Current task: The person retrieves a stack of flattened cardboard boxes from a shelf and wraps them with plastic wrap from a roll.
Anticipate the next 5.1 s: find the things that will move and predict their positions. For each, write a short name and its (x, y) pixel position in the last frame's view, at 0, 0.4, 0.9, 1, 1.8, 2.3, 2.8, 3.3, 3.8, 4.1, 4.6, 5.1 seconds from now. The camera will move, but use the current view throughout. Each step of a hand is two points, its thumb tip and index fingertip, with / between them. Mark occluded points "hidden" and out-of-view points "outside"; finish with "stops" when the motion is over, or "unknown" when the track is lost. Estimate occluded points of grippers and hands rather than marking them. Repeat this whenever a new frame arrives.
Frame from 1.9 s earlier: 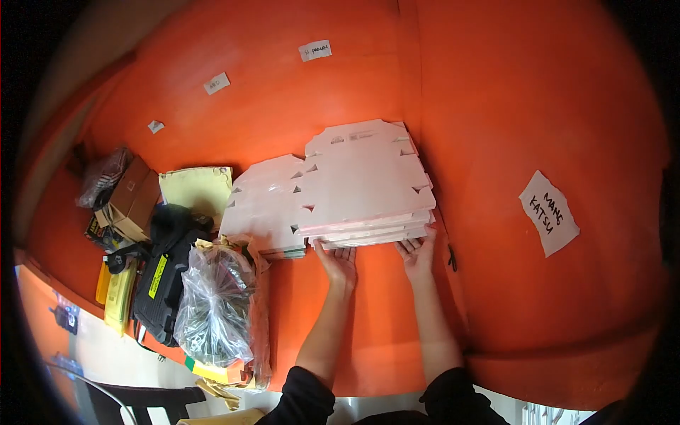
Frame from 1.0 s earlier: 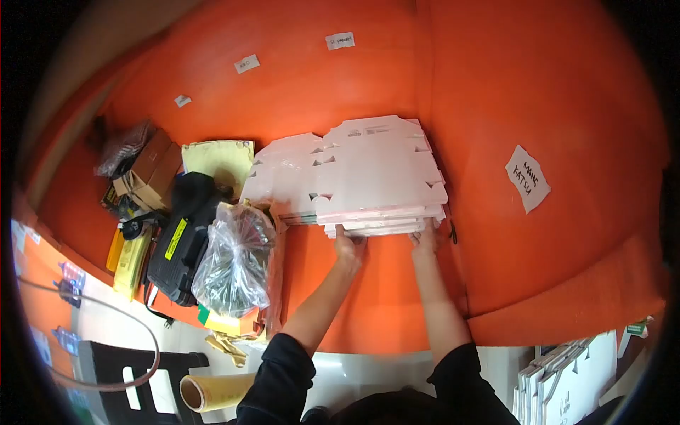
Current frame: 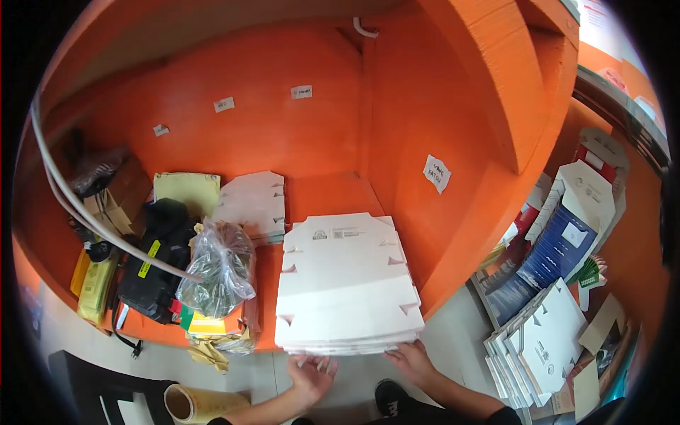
large stack of flattened white boxes: (345, 282) (350, 292) (352, 297) (351, 301) (336, 293) (337, 307) (351, 309) stops
yellowish roll of plastic wrap: (206, 406) (206, 406) (206, 406) (206, 406) (206, 406) (206, 406) outside outside outside (354, 412) (358, 418) (361, 423)
left hand: (298, 350)/(316, 348) (290, 362)/(299, 353) (304, 363)/(309, 357) (307, 369)/(311, 363) (260, 367)/(253, 365) (200, 358)/(176, 356) outside outside outside outside outside outside
right hand: (398, 342)/(398, 332) (405, 350)/(404, 337) (413, 348)/(411, 331) (415, 348)/(411, 333) (344, 347)/(343, 337) (315, 361)/(318, 350) outside outside unknown

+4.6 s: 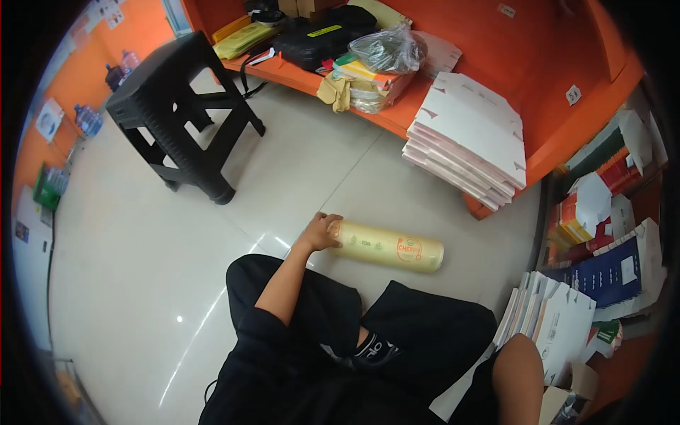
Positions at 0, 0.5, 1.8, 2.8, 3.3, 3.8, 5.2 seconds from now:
left hand: (340, 245)/(340, 217) (360, 249)/(369, 236) (376, 257)/(386, 243) (393, 258)/(402, 243) (406, 261)/(406, 255) (377, 259)/(381, 249) (356, 253)/(357, 248)
right hand: (479, 411)/(527, 408) (470, 271)/(487, 241) (438, 254)/(442, 251) (442, 262)/(442, 262) (434, 269)/(436, 261) (437, 271)/(439, 269) (441, 270)/(443, 268)

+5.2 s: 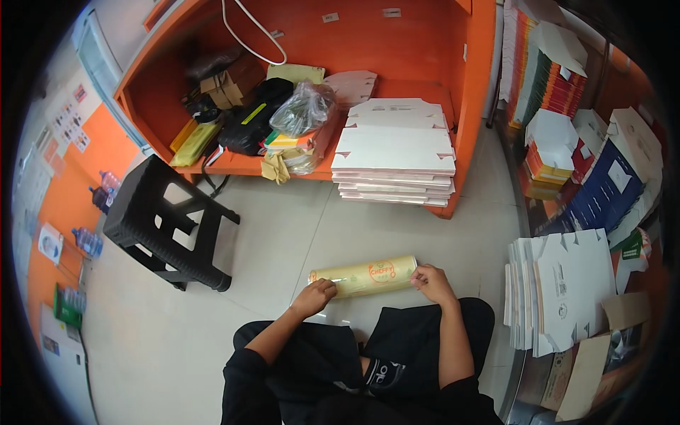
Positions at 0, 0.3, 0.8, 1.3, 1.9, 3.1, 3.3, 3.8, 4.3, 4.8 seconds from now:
yellowish roll of plastic wrap: (363, 278) (366, 278) (372, 298) (368, 298) (361, 287) (365, 284) (363, 282) (364, 289) (362, 297) (362, 297)
left hand: (331, 294)/(331, 290) (328, 289)/(328, 287) (322, 315)/(326, 306) (322, 300)/(321, 296) (316, 275)/(315, 272) (317, 302)/(313, 288) (319, 298)/(312, 284) (324, 314)/(309, 303) (313, 274)/(302, 269) (331, 157)/(330, 160)
right hand: (412, 281)/(413, 279) (414, 276)/(416, 275) (420, 297)/(422, 296) (421, 298)/(422, 297) (400, 250)/(400, 248) (411, 300)/(401, 297) (419, 299)/(412, 297) (452, 201)/(449, 200) (452, 164)/(452, 169) (441, 178)/(447, 177)

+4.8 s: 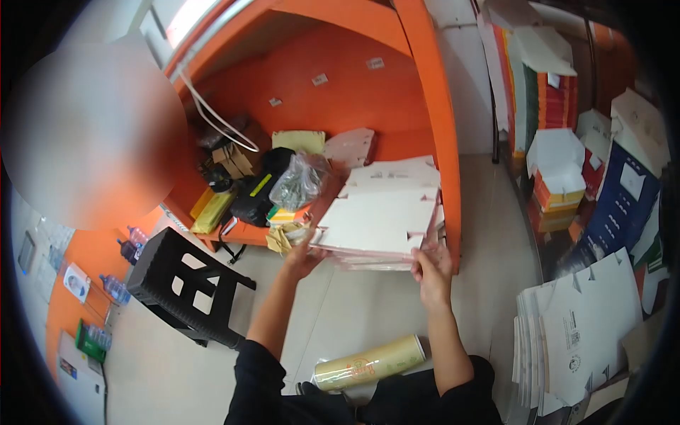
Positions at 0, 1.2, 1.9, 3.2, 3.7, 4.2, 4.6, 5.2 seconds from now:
thin bundle of flattened white boxes: (380, 210) (233, 388) (268, 378) (271, 336) (289, 332) (310, 335) stops
yellowish roll of plastic wrap: (369, 363) (369, 363) (369, 363) (390, 353) (358, 379) (362, 382) (360, 379) (355, 378)
left hand: (316, 234)/(317, 236) (190, 393)/(195, 399) (203, 387)/(212, 392) (262, 361)/(271, 360) (293, 368)/(295, 368) (305, 377)/(303, 376) (300, 376)/(295, 373) (297, 377)/(295, 374)
right hand: (417, 248)/(426, 245) (259, 370)/(258, 367) (307, 362)/(304, 353) (411, 329)/(418, 334) (376, 346)/(381, 352) (379, 347)/(382, 353) (383, 343)/(387, 350) (388, 364)/(387, 354)

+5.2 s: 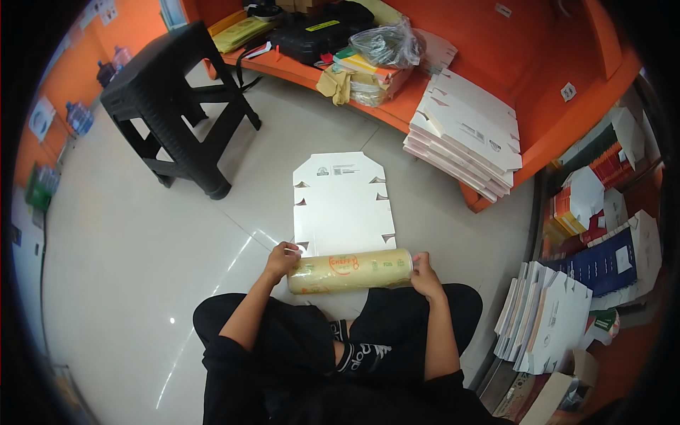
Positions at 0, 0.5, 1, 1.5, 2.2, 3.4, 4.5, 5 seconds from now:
thin bundle of flattened white boxes: (343, 206) (343, 206) (343, 206) (343, 206) (343, 206) (339, 219) (339, 244) (339, 244)
yellowish roll of plastic wrap: (351, 271) (349, 276) (346, 273) (311, 258) (295, 248) (214, 231) (230, 236) (303, 148)
left hand: (300, 254)/(294, 248) (298, 259)/(284, 253) (296, 261)/(285, 273) (279, 247)/(279, 241) (221, 221)/(235, 233) (153, 244)/(171, 245) (164, 234)/(178, 250) (242, 158)/(248, 160)
right hand: (413, 269)/(415, 258) (411, 260)/(411, 258) (405, 240)/(398, 245) (325, 239)/(325, 222) (399, 241)/(396, 239) (375, 262)/(379, 253) (287, 230)/(282, 221) (360, 157)/(356, 142)

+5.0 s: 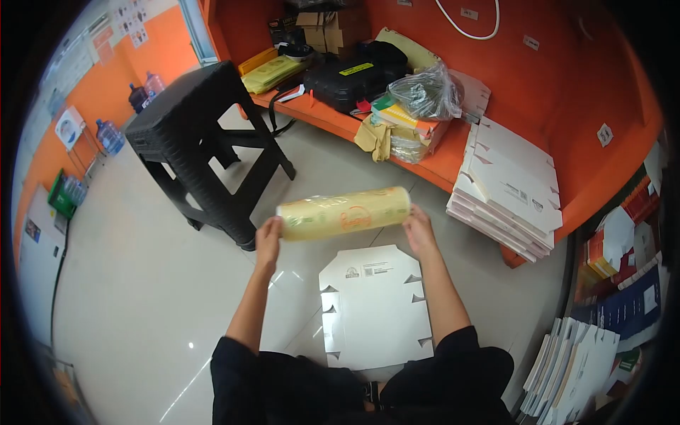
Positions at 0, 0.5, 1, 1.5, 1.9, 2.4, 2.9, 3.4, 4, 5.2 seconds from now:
yellowish roll of plastic wrap: (343, 214) (366, 229) (369, 231) (369, 231) (369, 224) (364, 234) (366, 234) (363, 230) (351, 202) (289, 244)
left hand: (277, 220)/(284, 222) (316, 241)/(309, 233) (326, 214)/(323, 211) (324, 213)/(321, 211) (325, 245)/(322, 240) (327, 285)/(326, 280) (328, 296)/(326, 290) (320, 245)/(318, 236) (315, 231)/(315, 228) (349, 247)/(350, 247)
right hand: (401, 222)/(397, 205) (414, 239)/(413, 234) (417, 244)/(417, 237) (416, 246)/(417, 237) (386, 245)/(388, 230) (406, 237)/(414, 232) (407, 253)/(407, 252) (412, 234)/(410, 235) (401, 177)/(398, 177) (270, 273)/(268, 268)

